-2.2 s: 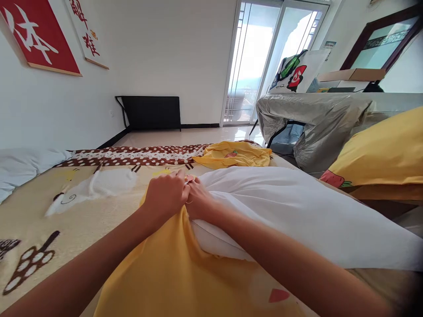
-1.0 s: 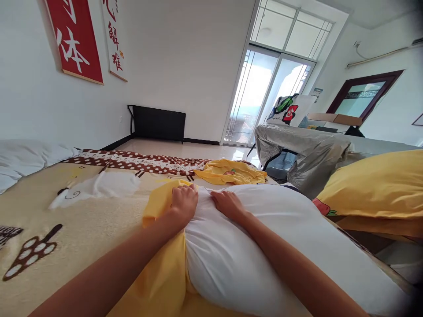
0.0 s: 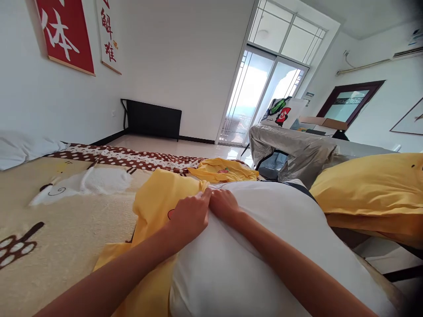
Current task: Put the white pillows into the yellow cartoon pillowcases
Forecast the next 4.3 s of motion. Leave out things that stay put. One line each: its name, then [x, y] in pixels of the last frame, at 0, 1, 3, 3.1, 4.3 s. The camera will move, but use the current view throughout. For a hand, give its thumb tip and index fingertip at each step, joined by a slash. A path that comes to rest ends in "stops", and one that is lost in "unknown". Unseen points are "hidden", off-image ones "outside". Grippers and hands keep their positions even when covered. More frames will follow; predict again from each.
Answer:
white pillow: [271, 247] [251, 213] [241, 214] [243, 215] [257, 215]
yellow cartoon pillowcase: [153, 216] [182, 241] [182, 218] [181, 216] [192, 219]
left hand: [202, 208]/[208, 200] [176, 197]/[181, 192] [148, 189]/[153, 194] [156, 189]/[161, 195] [158, 195]/[160, 203]
right hand: [210, 194]/[208, 197] [211, 217]/[194, 207] [201, 241]/[192, 231] [205, 248]/[198, 237] [220, 211]/[222, 214]

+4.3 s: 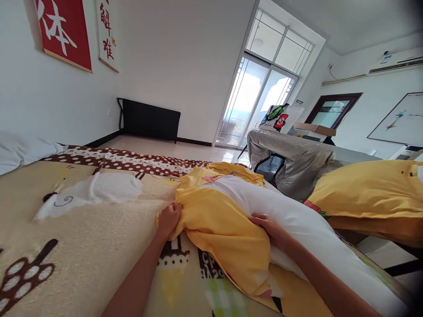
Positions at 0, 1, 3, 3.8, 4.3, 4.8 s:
white pillow: [288, 225] [297, 226] [287, 203] [283, 203] stops
yellow cartoon pillowcase: [218, 229] [217, 225] [237, 207] [234, 207] [231, 208] [231, 208]
left hand: [179, 204]/[180, 211] [178, 190]/[173, 200] [185, 199]/[180, 196] unknown
right hand: [247, 220]/[247, 222] [243, 218]/[241, 222] [200, 197]/[194, 187] [202, 194]/[197, 192] [197, 200]/[195, 204] [195, 196]/[194, 200]

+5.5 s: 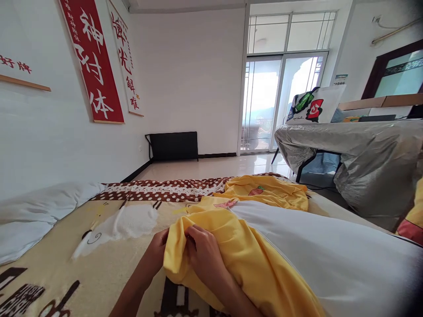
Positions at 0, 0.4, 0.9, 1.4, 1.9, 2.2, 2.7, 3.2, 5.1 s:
white pillow: [316, 249] [314, 246] [313, 246] [311, 246] [310, 247] [310, 246] [318, 254] [315, 274] [338, 293]
yellow cartoon pillowcase: [238, 253] [240, 250] [214, 252] [215, 255] [211, 271] [210, 266] [212, 265] [202, 274] [218, 257]
left hand: [183, 242]/[187, 233] [176, 233]/[178, 228] unknown
right hand: [188, 238]/[185, 246] [198, 232]/[195, 232] [219, 219]/[215, 225] [225, 217]/[221, 221] [212, 248]/[212, 259] [211, 240]/[208, 244] [211, 223]/[210, 224] [186, 231]/[181, 233] [218, 308]/[218, 298]

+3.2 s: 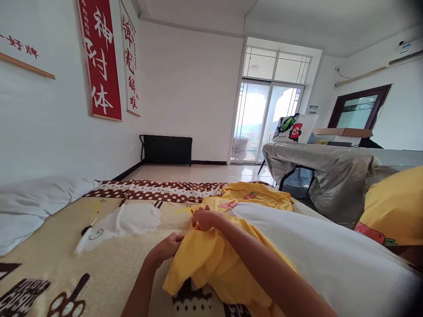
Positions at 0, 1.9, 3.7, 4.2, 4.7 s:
white pillow: [311, 248] [326, 260] [325, 262] [326, 262] [321, 258]
yellow cartoon pillowcase: [218, 260] [231, 245] [227, 253] [231, 245] [236, 246]
left hand: [192, 246]/[192, 253] [191, 243]/[192, 244] [172, 258]/[176, 243] [182, 253]/[186, 238] unknown
right hand: [199, 225]/[194, 226] [231, 290]/[231, 280] outside/[260, 316] [201, 267]/[203, 269] [204, 262]/[201, 260]

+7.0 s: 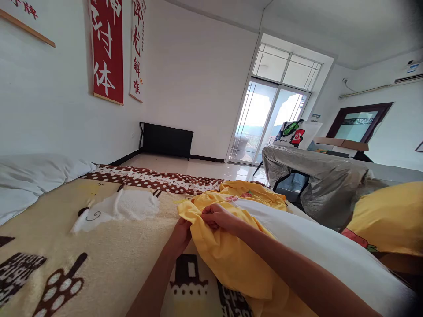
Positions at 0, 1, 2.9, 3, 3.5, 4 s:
white pillow: [305, 240] [308, 242] [309, 241] [307, 238] [313, 242] [317, 242]
yellow cartoon pillowcase: [231, 254] [233, 256] [240, 250] [244, 250] [240, 235] [235, 238]
left hand: [201, 217]/[201, 216] [195, 225]/[192, 226] [238, 230]/[235, 232] [249, 239]/[246, 237] [237, 232]/[232, 229] [193, 208]/[191, 196]
right hand: [199, 218]/[207, 220] [196, 223]/[200, 225] [202, 205]/[206, 202] [207, 208]/[208, 206] [212, 176]/[213, 178] [212, 173]/[212, 178]

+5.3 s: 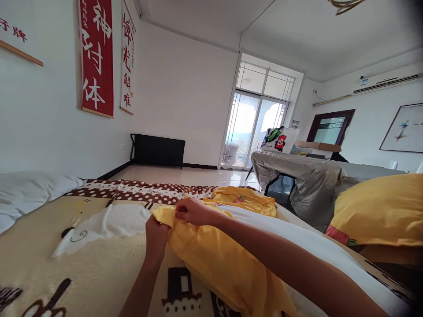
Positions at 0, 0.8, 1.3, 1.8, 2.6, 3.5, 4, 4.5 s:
white pillow: [304, 245] [305, 244] [302, 244] [303, 243] [296, 245] [295, 263] [301, 262] [305, 254]
yellow cartoon pillowcase: [225, 260] [222, 259] [220, 256] [223, 254] [213, 252] [196, 257] [201, 251] [210, 248]
right hand: [178, 215]/[180, 219] [173, 222]/[181, 221] [174, 221]/[185, 220] [181, 214]/[187, 215] [179, 200]/[178, 202] [232, 294]/[218, 284] [244, 286]/[228, 273] [252, 246]/[245, 241]

